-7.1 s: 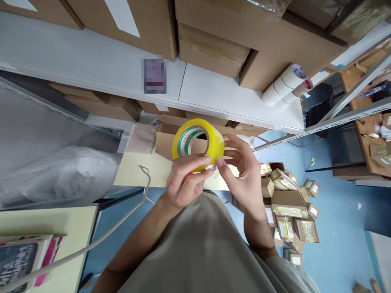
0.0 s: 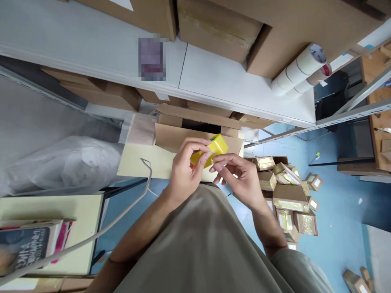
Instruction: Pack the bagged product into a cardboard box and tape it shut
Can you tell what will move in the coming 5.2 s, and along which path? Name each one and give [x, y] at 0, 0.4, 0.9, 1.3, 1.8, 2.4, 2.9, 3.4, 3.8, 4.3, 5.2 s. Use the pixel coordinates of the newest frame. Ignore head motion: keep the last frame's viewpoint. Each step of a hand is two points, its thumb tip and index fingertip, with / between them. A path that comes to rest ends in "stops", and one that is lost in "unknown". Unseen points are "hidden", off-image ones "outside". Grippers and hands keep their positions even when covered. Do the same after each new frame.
yellow packing tape roll: [210, 151] [207, 151] [204, 150] [205, 152] [205, 152] [200, 150] [201, 148] [204, 159] [207, 173] [208, 180] [181, 171]
left hand: [208, 153]/[209, 152] [206, 152]/[206, 151] [203, 151]/[202, 151] [204, 157]/[203, 155] [205, 160]/[207, 159] [196, 153]/[196, 152] [198, 152]/[198, 152] [199, 151]/[199, 151] [196, 166]/[193, 150] [181, 171]/[181, 174] [109, 170]/[110, 170]
right hand: [214, 167]/[213, 162] [214, 164]/[220, 157] [222, 170]/[222, 172] [208, 171]/[215, 168] [208, 168]/[219, 171] [204, 167]/[212, 161] [207, 159]/[206, 160] [196, 177]/[196, 169] [202, 187]/[208, 180] [199, 183]/[207, 180] [172, 177]/[181, 172]

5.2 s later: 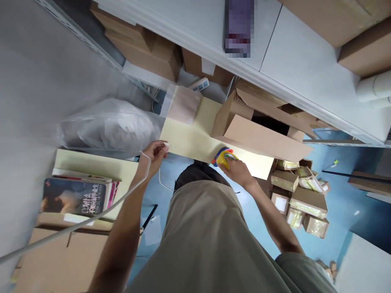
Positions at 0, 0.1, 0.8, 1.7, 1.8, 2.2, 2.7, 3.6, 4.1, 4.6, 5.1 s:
yellow packing tape roll: [225, 159] [221, 156] [205, 145] stops
orange and blue tape dispenser: [220, 155] [220, 155] [220, 160] [212, 166] [210, 167] [216, 164] [222, 163] [231, 158] [218, 171] [222, 164] [213, 152]
left hand: [168, 147]/[166, 146] [160, 147]/[158, 146] [161, 161]/[160, 161] [160, 153]/[160, 152] [161, 152]/[160, 152] [160, 152]/[160, 151] [162, 152]/[162, 151] [163, 154]/[163, 153] stops
right hand: [219, 164]/[225, 160] [214, 162]/[218, 157] [224, 157]/[221, 153] [213, 167]/[219, 171] [212, 168]/[219, 172] [217, 167]/[218, 169] [223, 160]/[225, 160] [230, 162]/[230, 162] [224, 171]/[221, 169] [219, 166]/[225, 161] [209, 159]/[216, 151]

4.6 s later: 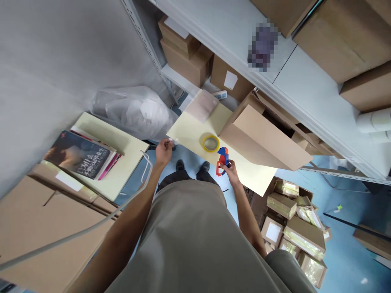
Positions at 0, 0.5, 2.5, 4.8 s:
yellow packing tape roll: [210, 143] [210, 143] [207, 150] [228, 97]
orange and blue tape dispenser: [222, 161] [216, 148] [203, 157] [218, 116]
left hand: [171, 141]/[170, 141] [170, 141]/[170, 141] [185, 118]/[186, 120] unknown
right hand: [219, 163]/[226, 161] [211, 155]/[219, 150] [198, 164]/[199, 154] [202, 123]/[212, 115]

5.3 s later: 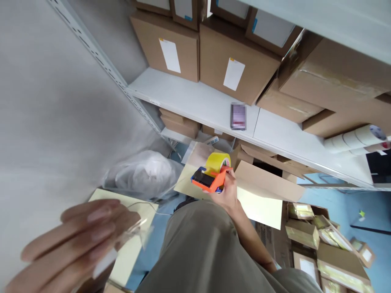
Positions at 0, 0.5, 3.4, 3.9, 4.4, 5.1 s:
yellow packing tape roll: [219, 163] [220, 155] [244, 197] [260, 202] [298, 202] [289, 172]
orange and blue tape dispenser: [211, 180] [213, 164] [238, 213] [251, 219] [282, 208] [289, 172]
right hand: [197, 190]/[206, 179] [203, 168]/[209, 164] [232, 221]/[234, 209] [249, 221]/[254, 219] [272, 210]/[281, 205] [273, 170]/[298, 183]

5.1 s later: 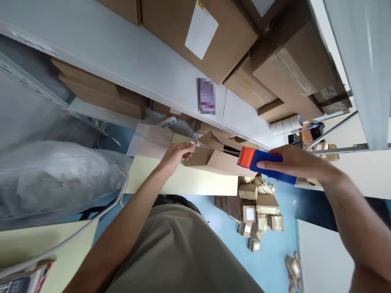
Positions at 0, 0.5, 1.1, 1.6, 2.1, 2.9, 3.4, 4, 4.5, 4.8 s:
yellow packing tape roll: [265, 163] [267, 141] [264, 146] [264, 150] [269, 153] [265, 167] [287, 167] [272, 169] [264, 171] [262, 182]
orange and blue tape dispenser: [266, 164] [239, 137] [237, 142] [237, 144] [242, 146] [250, 161] [273, 163] [270, 176] [257, 172] [254, 171]
long brown cardboard box: [217, 157] [220, 157] [221, 158] [224, 159] [225, 158] [230, 160] [226, 161] [219, 161] stops
left hand: [198, 146]/[194, 148] [201, 146]/[201, 147] [213, 154]/[209, 146] [225, 158]/[215, 140] [224, 153]/[223, 141] [226, 152]/[219, 147] [223, 151]/[219, 148] [219, 151]/[214, 150] [219, 152]/[212, 150] [222, 153]/[216, 150]
right hand: [256, 165]/[270, 172] [224, 140]/[250, 142] [222, 145]/[244, 147] [222, 148]/[243, 148] [229, 151]/[249, 149] [241, 161]/[252, 165] [269, 164]/[272, 169] [268, 176]/[268, 179] [255, 174]/[257, 175] [254, 171]/[254, 174]

